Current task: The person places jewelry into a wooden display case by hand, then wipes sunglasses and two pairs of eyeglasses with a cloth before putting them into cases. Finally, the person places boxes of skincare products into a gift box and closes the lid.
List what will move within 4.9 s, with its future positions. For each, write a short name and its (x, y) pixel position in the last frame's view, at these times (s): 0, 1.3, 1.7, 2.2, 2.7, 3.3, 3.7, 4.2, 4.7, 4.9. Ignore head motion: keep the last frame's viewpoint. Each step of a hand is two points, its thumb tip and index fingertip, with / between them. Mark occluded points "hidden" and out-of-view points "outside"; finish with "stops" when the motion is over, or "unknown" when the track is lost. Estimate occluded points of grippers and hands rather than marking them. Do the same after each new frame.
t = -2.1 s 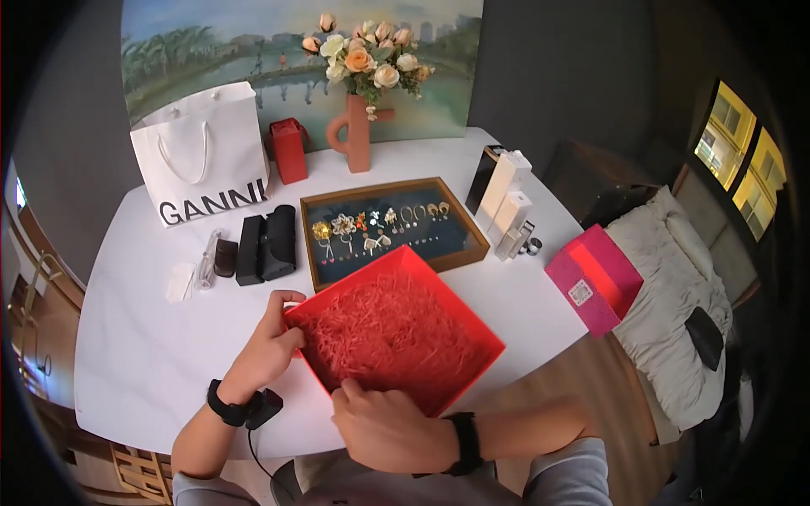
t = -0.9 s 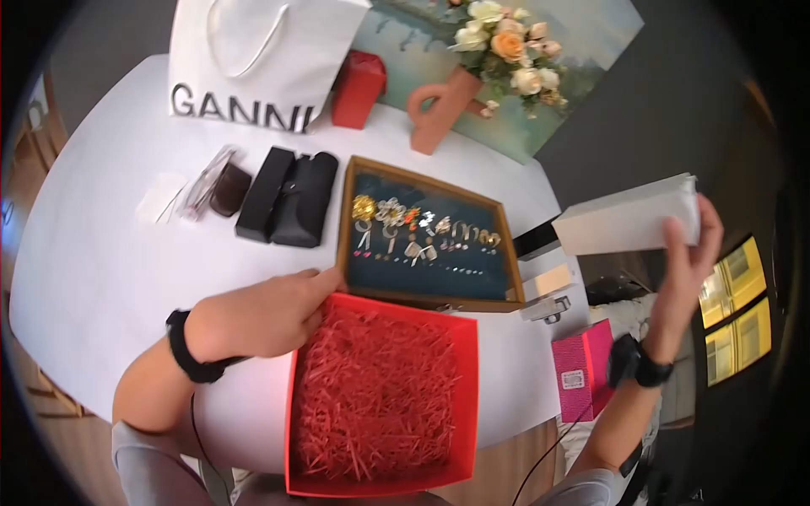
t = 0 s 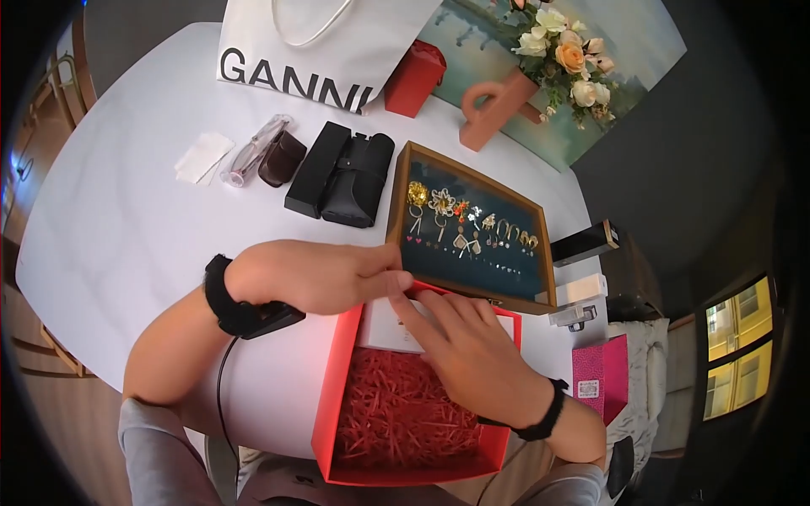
red gift box with shredded paper: (415, 390) (422, 394) (434, 396) (435, 392) (427, 390) (436, 392) (437, 392) (422, 391) (412, 393) (410, 394)
long white skincare box: (405, 326) (445, 319) stops
black skincare box: (583, 243) (411, 395) (433, 368) (432, 367) (431, 361) (435, 367) (435, 366) (429, 365) stops
shorter white skincare box: (580, 290) (580, 290) (580, 290) (593, 278) (401, 415) (421, 409) stops
pair of small gray and cream cosmetic boxes: (573, 315) (573, 315) (573, 315) (573, 315) (573, 315) (573, 315) (566, 317) (495, 447) (408, 485) (370, 464)
left hand: (401, 285)/(391, 279) (436, 293)/(430, 278) (397, 374)/(439, 284) (398, 369)/(432, 282) (394, 363)/(431, 280) (397, 370)/(438, 284) (398, 368)/(437, 285) (393, 361)/(432, 280) (393, 358)/(428, 287) (396, 359)/(431, 287)
right hand: (446, 348)/(406, 296) (438, 425)/(418, 354) (469, 381)/(470, 316) (605, 278)/(620, 263) (429, 445)/(409, 401) (579, 290)/(598, 270) (568, 320)/(577, 304) (499, 472)/(489, 449) (418, 490)/(398, 458) (371, 490)/(348, 447)

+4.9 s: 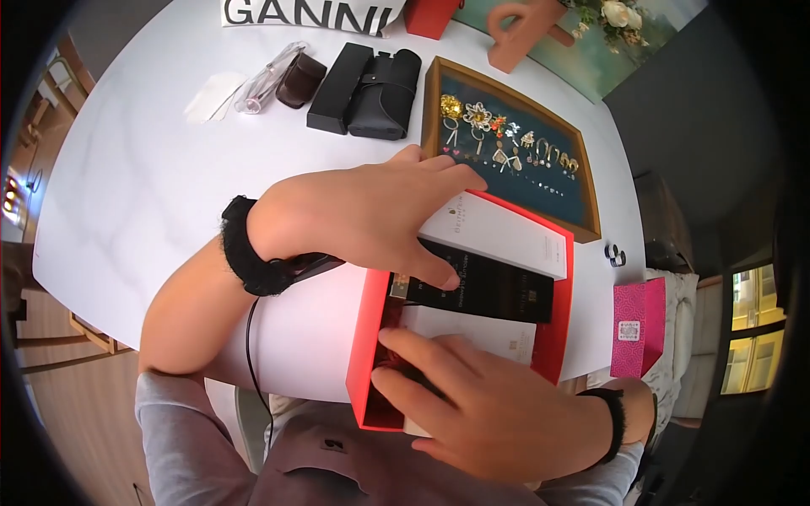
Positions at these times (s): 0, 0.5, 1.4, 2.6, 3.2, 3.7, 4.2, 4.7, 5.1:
red gift box with shredded paper: (458, 316) (486, 318) (477, 312) (478, 311) (510, 321) (497, 352) hidden hidden hidden
pink patterned gift box lid: (638, 328) (638, 328) (638, 328) (638, 328) (645, 321) (614, 242) (531, 302) (539, 314) (539, 319)
black skincare box: (476, 285) (490, 285) (480, 281) (495, 288) (504, 291) (511, 290) hidden hidden hidden
pair of small gray and cream cosmetic boxes: (411, 405) (411, 388) (411, 388) (411, 388) (411, 388) (411, 388) hidden hidden hidden
pair of small silver-lidded jars: (615, 254) (615, 254) (646, 260) (479, 385) (479, 385) hidden hidden hidden hidden
left hand: (441, 274)/(478, 191) (439, 283)/(485, 189) (435, 276)/(480, 187) (462, 253)/(483, 190) (468, 256)/(490, 195) (579, 191)/(536, 85) (500, 372)/(416, 247) (476, 295)/(439, 270) (439, 327)/(402, 277)
right hand: (412, 438)/(386, 384) (592, 284)/(591, 249) (643, 251)/(643, 247) (484, 417)/(517, 400) (631, 343)/(637, 339) (689, 344)/(684, 315) (609, 332)/(590, 293) (609, 322)/(576, 283) (613, 328)/(572, 277)

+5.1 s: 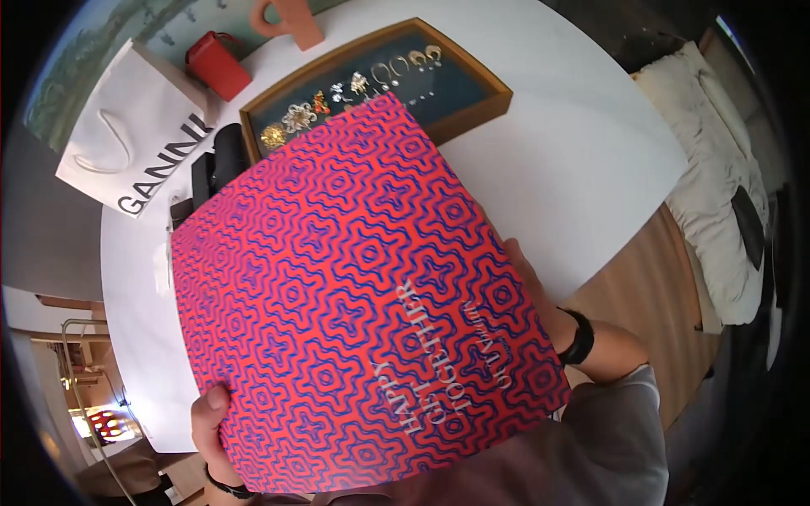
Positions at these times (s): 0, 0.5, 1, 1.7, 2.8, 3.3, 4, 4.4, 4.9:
pink patterned gift box lid: (354, 304) (343, 308) (350, 302) (357, 307) (483, 311) (643, 199) (521, 27) (503, 24) (510, 29)
left hand: (204, 380)/(246, 335) (159, 391)/(185, 350) (200, 380)/(226, 351) (310, 369)/(270, 290) (407, 365)/(435, 244) (379, 251)/(371, 159) (301, 206)/(284, 193) (305, 218)/(284, 192) (301, 215)/(287, 179)
right hand: (506, 231)/(437, 194) (494, 242)/(434, 187) (490, 248)/(436, 195) (424, 335)/(398, 277) (581, 396)/(541, 350) (717, 319)/(702, 264) (571, 39)/(556, 67) (526, 48)/(527, 26) (528, 52)/(532, 29)

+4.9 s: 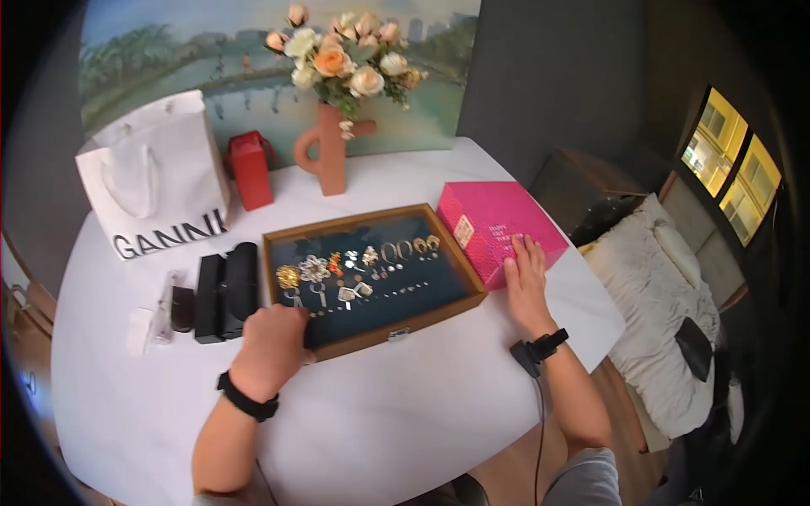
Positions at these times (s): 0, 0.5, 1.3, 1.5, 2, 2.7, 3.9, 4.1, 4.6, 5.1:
clear plastic glasses case: (165, 306) (165, 306) (165, 306) (165, 306) (165, 306) (121, 261) (236, 286) (222, 290) (219, 281) (139, 286)
pink-framed eyeglasses: (165, 310) (165, 310) (165, 310) (165, 310) (165, 310) (121, 262) (232, 285) (216, 292) (215, 286) (188, 289)
left hand: (309, 359)/(303, 325) (315, 363)/(300, 322) (300, 409)/(304, 345) (301, 405)/(307, 344) (275, 383)/(290, 345) (145, 289)/(123, 282) (249, 316)/(226, 292) (228, 308)/(229, 297) (220, 304)/(225, 284) (124, 272)/(137, 270)
right hand: (509, 261)/(517, 239) (505, 266)/(514, 242) (313, 429)/(294, 436) (312, 424)/(294, 433) (314, 428)/(293, 434) (310, 429)/(294, 432) (259, 305)/(257, 257) (262, 287)/(258, 249) (242, 314)/(249, 311) (244, 293)/(237, 305)

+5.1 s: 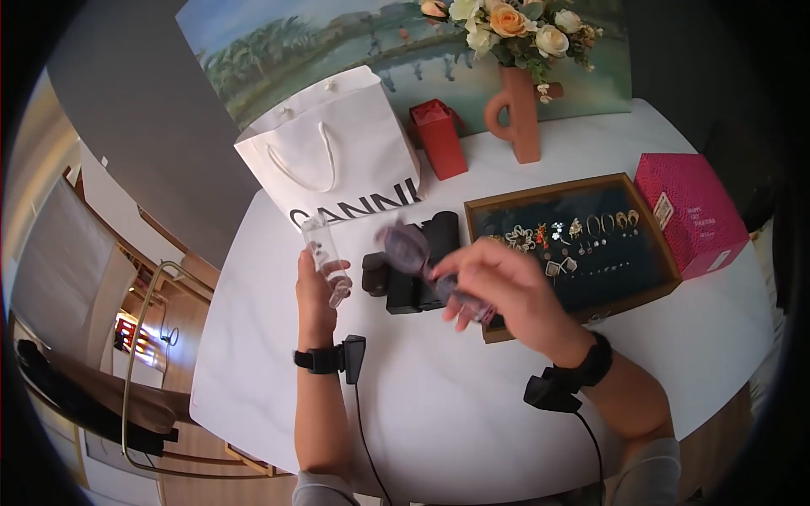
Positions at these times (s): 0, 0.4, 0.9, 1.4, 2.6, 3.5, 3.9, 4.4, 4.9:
clear plastic glasses case: (325, 258) (343, 268) (345, 275) stops
pink-framed eyeglasses: (434, 275) (408, 371) (406, 352) (332, 339) stops
small brown leather glasses case: (375, 273) (375, 273) (373, 273) (359, 272) (414, 302) (404, 364) (347, 351) (332, 361) (343, 362)
small folding eyeglasses: hidden hidden hidden hidden hidden (424, 306) (399, 352) (394, 361) (394, 361)
black rectangular glasses case: (401, 293) (401, 293) (401, 293) (401, 293) (401, 293) (401, 293) (401, 293) (335, 301) (359, 269)
left hand: (307, 245)/(321, 242) (349, 275)/(332, 267) (373, 279)/(359, 252) (360, 275)/(344, 261) (447, 328)/(421, 265) (410, 374)/(401, 347) (356, 358)/(341, 334) (338, 365)/(319, 342) (320, 352)/(316, 336)
right hand: (466, 269)/(456, 282) (422, 371)/(430, 372) (421, 368)/(424, 362) (420, 386)/(408, 365) (473, 305)/(468, 297) (458, 301)/(452, 298) (420, 346)/(425, 346) (396, 308)/(396, 293) (381, 259)/(390, 230)

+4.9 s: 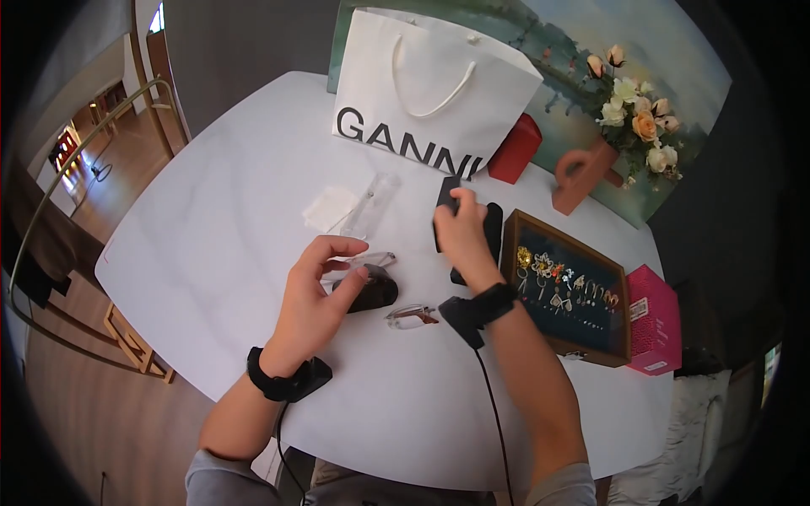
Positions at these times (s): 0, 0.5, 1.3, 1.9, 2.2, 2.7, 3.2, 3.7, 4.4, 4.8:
black rectangular glasses case: (447, 209) (482, 237) (478, 271) (528, 295) (518, 328) (419, 220) (419, 217) (457, 245) (433, 244) (433, 244)
thin dark-framed eyeglasses: hidden hidden (542, 270) (535, 287) (532, 295) (526, 308) (447, 312) (470, 338) stops
left hand: (365, 272)/(362, 251) (508, 203)/(525, 209) (503, 248)/(522, 252) (563, 276)/(537, 239) (530, 251)/(535, 259) (405, 144)/(434, 159) (399, 140)/(444, 151) (491, 195)/(487, 183) (438, 152)/(448, 140) (465, 198)/(448, 180)
right hand: (439, 210)/(457, 190) (524, 303)/(553, 247) (533, 348)/(540, 312) (545, 319)/(562, 272) (542, 316)/(547, 279) (572, 269)/(562, 270) (457, 321)/(457, 305) (499, 301)/(498, 257) (481, 238)/(497, 225) (536, 242)/(534, 234)

